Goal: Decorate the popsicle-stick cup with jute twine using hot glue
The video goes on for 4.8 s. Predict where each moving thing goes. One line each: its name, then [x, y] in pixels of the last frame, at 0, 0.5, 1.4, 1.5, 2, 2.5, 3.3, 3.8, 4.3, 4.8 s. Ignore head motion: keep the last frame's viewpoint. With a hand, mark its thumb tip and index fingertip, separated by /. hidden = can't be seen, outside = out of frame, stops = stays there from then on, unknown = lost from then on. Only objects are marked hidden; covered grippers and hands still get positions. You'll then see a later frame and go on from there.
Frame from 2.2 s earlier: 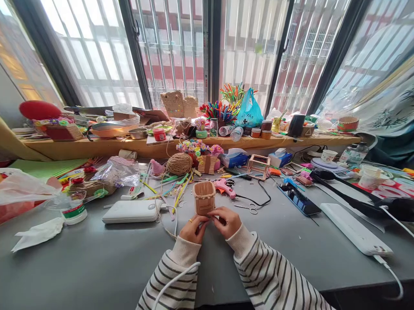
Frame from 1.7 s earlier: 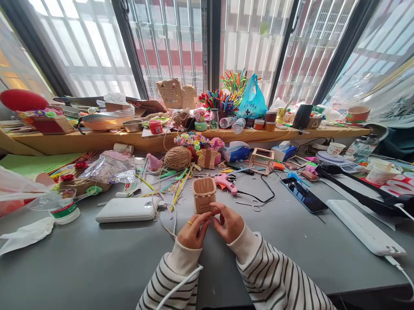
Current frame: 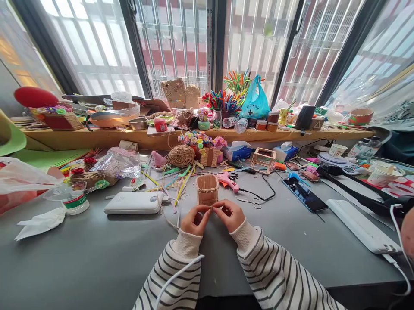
left hand: [209, 212]/[208, 209] [208, 213]/[212, 208] [207, 214]/[211, 208] [205, 214]/[210, 210] [205, 214]/[210, 212] [208, 214]/[209, 215] [207, 210]/[208, 216] [211, 207]/[213, 214] stops
right hand: [214, 208]/[211, 209] [214, 212]/[211, 212] [214, 212]/[212, 215] [213, 212]/[212, 216] [214, 213]/[212, 215] [212, 215]/[210, 217] [210, 210]/[210, 213] [214, 203]/[212, 206] [217, 204]/[214, 207] [219, 203]/[219, 208]

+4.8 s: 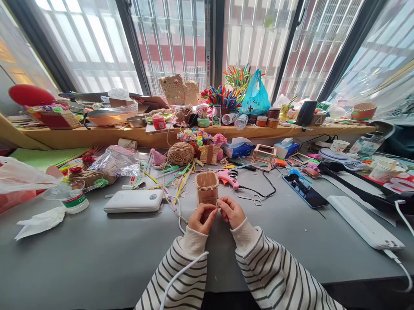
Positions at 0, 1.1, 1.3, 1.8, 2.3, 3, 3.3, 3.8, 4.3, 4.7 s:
small piece of jute twine: [217, 206] [213, 205] [216, 207] [217, 212] [218, 213] [216, 216] [217, 212] [216, 213] [217, 216] [218, 217]
right hand: [219, 200]/[219, 206] [214, 205]/[211, 206] [216, 204]/[214, 206] [218, 211]/[217, 213] [219, 212]/[218, 214] [218, 215]/[217, 217] [218, 208]/[218, 212] [219, 212]/[218, 214] [215, 216]/[217, 218] [215, 216]/[218, 218]

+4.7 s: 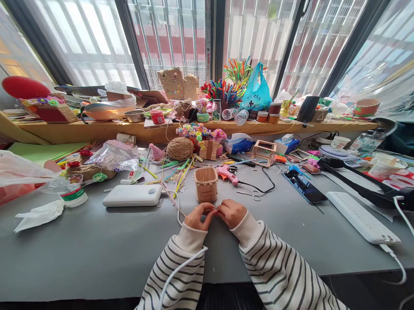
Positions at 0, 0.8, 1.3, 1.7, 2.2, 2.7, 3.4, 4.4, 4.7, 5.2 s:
small piece of jute twine: [217, 211] [217, 211] [211, 204] stops
left hand: [213, 209]/[214, 208] [213, 212]/[215, 208] [208, 203]/[203, 201] stops

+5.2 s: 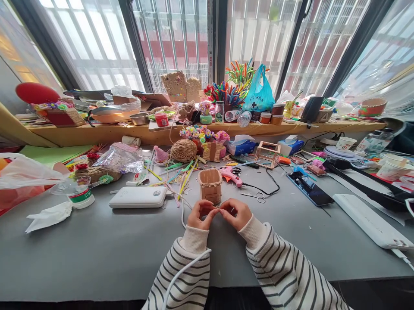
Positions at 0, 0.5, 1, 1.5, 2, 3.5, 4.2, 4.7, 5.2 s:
left hand: [217, 210]/[211, 205] [217, 209]/[209, 206] [218, 210]/[209, 206] [222, 212]/[216, 205] [221, 211]/[222, 212] [218, 210]/[220, 210] [220, 211]/[220, 211] [216, 208]/[216, 210] [217, 209]/[217, 210]

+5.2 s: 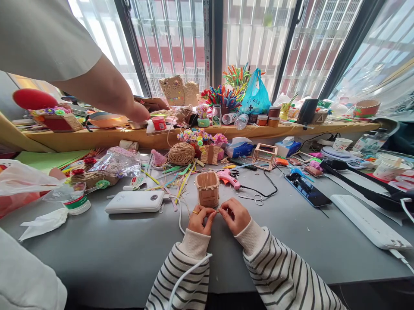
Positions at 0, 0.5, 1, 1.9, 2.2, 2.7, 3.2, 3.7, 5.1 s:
left hand: [214, 212]/[215, 213] [216, 214]/[218, 214] [213, 212]/[216, 213] [213, 212]/[216, 213] [212, 212]/[216, 211] [212, 212]/[215, 211] [213, 214]/[216, 212] [216, 215]/[216, 206] [214, 208]/[209, 205]

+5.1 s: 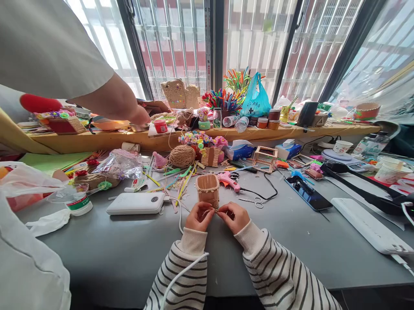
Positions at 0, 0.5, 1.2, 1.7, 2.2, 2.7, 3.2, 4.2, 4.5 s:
left hand: [214, 210]/[209, 207] [215, 211]/[211, 205] [215, 211]/[212, 207] [214, 213]/[217, 209] [213, 212]/[217, 209] [214, 213]/[217, 209] [214, 212]/[218, 210] [214, 213]/[213, 218] [214, 213]/[214, 218]

